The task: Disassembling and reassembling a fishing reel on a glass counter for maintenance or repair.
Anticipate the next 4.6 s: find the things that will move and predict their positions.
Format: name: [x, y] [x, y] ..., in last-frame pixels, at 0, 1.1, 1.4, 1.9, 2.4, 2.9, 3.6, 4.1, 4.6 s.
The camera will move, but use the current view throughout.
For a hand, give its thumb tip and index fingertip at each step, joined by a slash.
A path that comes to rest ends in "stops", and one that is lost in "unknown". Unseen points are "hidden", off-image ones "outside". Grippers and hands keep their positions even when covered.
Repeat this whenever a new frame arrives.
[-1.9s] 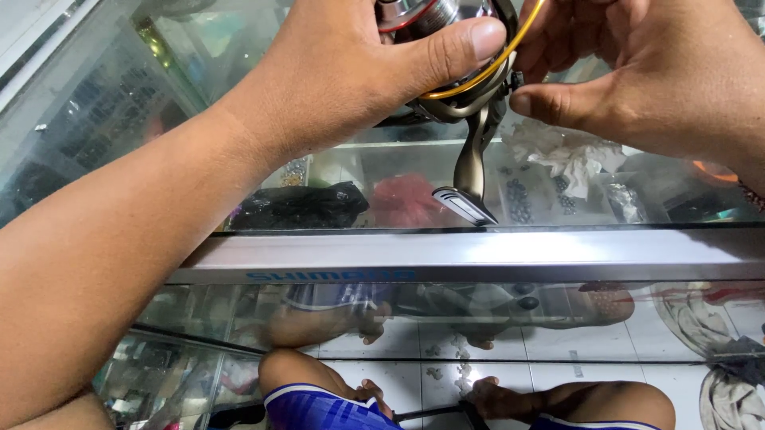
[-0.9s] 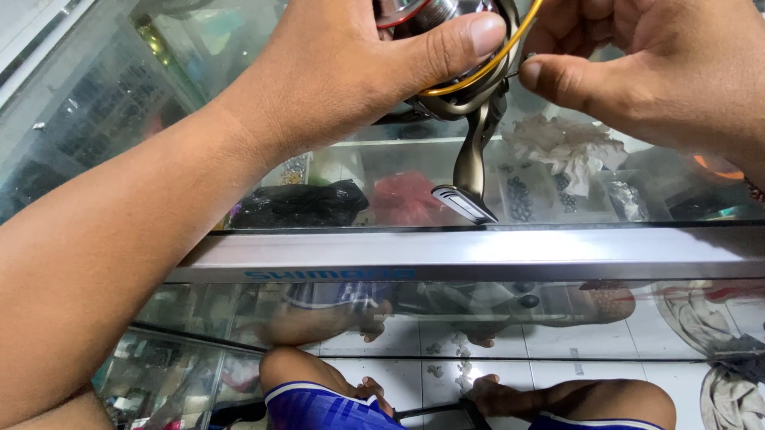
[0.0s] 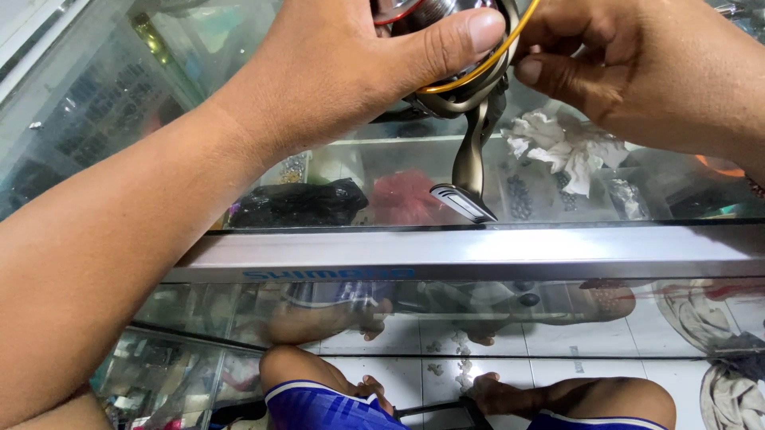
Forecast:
red and silver spinning reel with gold bail: [452, 60] [451, 60] [449, 60] [452, 59] [447, 62] [452, 44] [461, 31] [478, 46] [517, 30]
reel crank handle with black grip: [396, 115] [395, 116] [392, 116] [397, 115] [390, 119] [390, 103] [399, 98] [375, 129] [423, 118]
small black handle screw cap: [508, 79] [507, 87] [507, 96] [510, 96] [507, 101] [523, 94] stops
left hand: [487, 31]/[463, 4] [486, 28]/[444, 19] [486, 31]/[449, 17] [486, 30]/[462, 8] [483, 29]/[450, 16] [475, 34]/outside [494, 28]/outside [353, 24]/[403, 20] [385, 120]/[373, 131]
right hand: [513, 66]/[491, 67] [531, 93]/[519, 84] [549, 100]/[520, 92] [535, 91]/[516, 75] [511, 99]/[535, 85] [540, 133]/[530, 137] [473, 248]/[453, 179] [500, 212]/[495, 208] [527, 188]/[528, 189]

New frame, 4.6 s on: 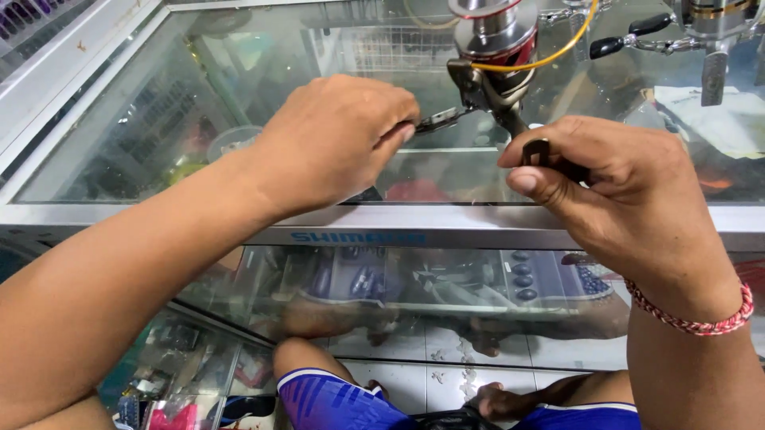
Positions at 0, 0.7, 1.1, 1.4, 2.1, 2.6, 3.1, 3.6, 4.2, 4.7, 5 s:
red and silver spinning reel with gold bail: [498, 62] [473, 76] [470, 72] [484, 64] [462, 60] [474, 115] [465, 86] [455, 84] stops
reel crank handle with black grip: [433, 122] [373, 102] [351, 126] [328, 150] hidden hidden hidden hidden hidden hidden hidden
round dark drag knob: [450, 12] [458, 10] [475, 13] [490, 14] [517, 18] [545, 123] [533, 81] [518, 69] stops
left hand: [404, 125]/[394, 134] [370, 137]/[352, 111] [475, 146]/[471, 26] [497, 108]/[504, 40] [475, 124]/[476, 54] [464, 150]/[498, 108] [453, 127]/[481, 84] [442, 124]/[472, 70] [452, 124]/[475, 70] stops
right hand: [506, 171]/[509, 175] [497, 198]/[499, 193] [492, 199]/[483, 192] [529, 189]/[497, 145] [510, 151]/[545, 8] [554, 14]/outside [551, 52]/[541, 32] [523, 89]/[535, 62] [536, 59]/[532, 49] [535, 50]/[526, 51] [516, 93]/[500, 46]

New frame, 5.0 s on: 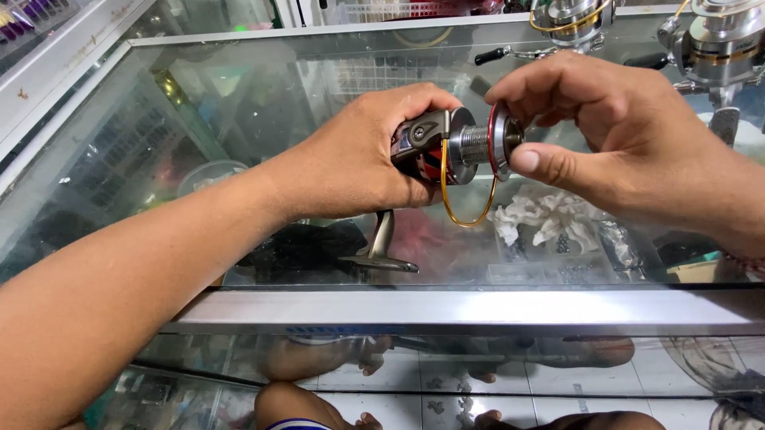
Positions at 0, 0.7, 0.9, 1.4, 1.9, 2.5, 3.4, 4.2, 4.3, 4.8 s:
right hand: [512, 162]/[491, 105] [522, 118]/[487, 119] [506, 141]/[486, 125] [510, 147]/[490, 122] [508, 149]/[490, 119] [519, 156]/[516, 107] [524, 153]/[489, 117] [524, 140]/[485, 124] [527, 117]/[486, 121] [543, 137]/[489, 124]

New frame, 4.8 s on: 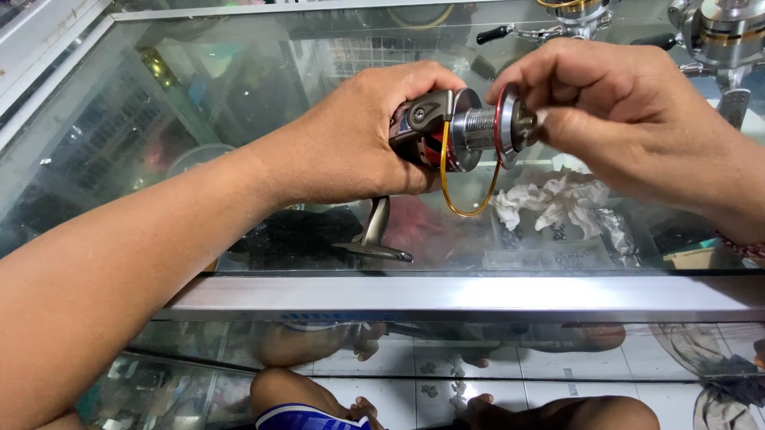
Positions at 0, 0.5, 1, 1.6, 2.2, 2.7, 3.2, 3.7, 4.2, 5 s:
round dark drag knob: [524, 124] [522, 126] [529, 137] [527, 138] [529, 131] [529, 128] [527, 128] [528, 134] [526, 137] [524, 140]
right hand: [548, 118]/[492, 104] [530, 138]/[495, 106] [519, 130]/[495, 121] [517, 123]/[492, 115] [518, 153]/[492, 117] [514, 150]/[493, 115] [515, 144]/[492, 114] [519, 155]/[492, 112] [522, 154]/[491, 111] [520, 132]/[492, 119]

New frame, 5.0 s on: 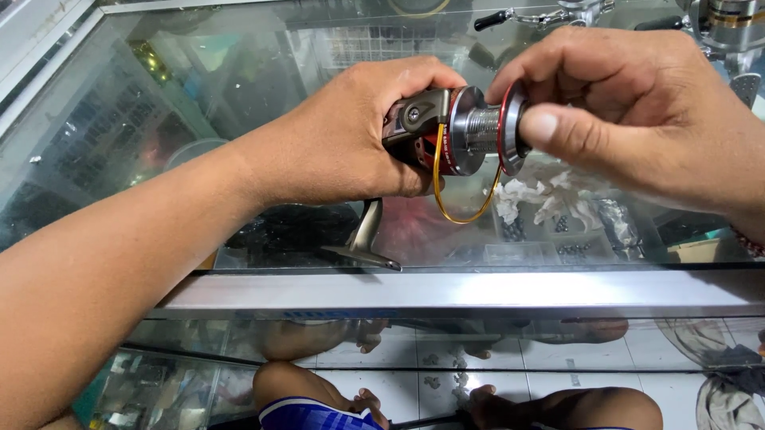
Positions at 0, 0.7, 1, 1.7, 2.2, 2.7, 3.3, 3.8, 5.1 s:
right hand: [520, 120]/[491, 107] [536, 103]/[494, 99] [539, 140]/[492, 104] [516, 139]/[491, 107] [518, 152]/[491, 104] [535, 134]/[492, 105] [539, 108]/[496, 102] [542, 137]/[495, 104] [536, 122]/[537, 88]

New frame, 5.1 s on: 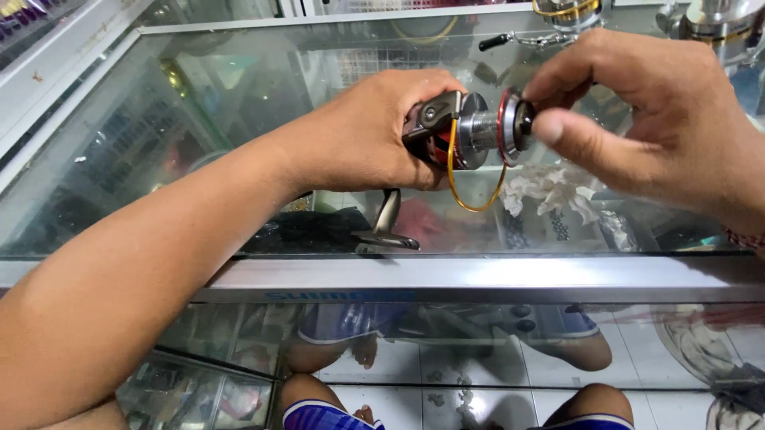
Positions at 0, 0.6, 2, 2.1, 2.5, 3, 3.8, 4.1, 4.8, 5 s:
red and silver spinning reel with gold bail: [449, 134] [447, 131] [400, 116] [404, 113] [399, 118] stops
round dark drag knob: [524, 125] [519, 122] [493, 173] stops
left hand: [442, 185]/[468, 131] [436, 176]/[448, 138] [407, 156]/[424, 93] [406, 155]/[425, 90] [360, 136]/[334, 9] [365, 176]/[344, 77] [297, 227]/[294, 191] [347, 276]/[346, 208] outside/[418, 360] [366, 177]/[352, 116]
right hand: [535, 126]/[535, 98] [517, 142]/[528, 91] [527, 185]/[527, 164] [536, 178]/[534, 176] [554, 161]/[537, 161] [529, 164]/[534, 140] [525, 172]/[535, 154] [523, 171]/[535, 154] [522, 152]/[525, 140] [522, 115]/[526, 98]

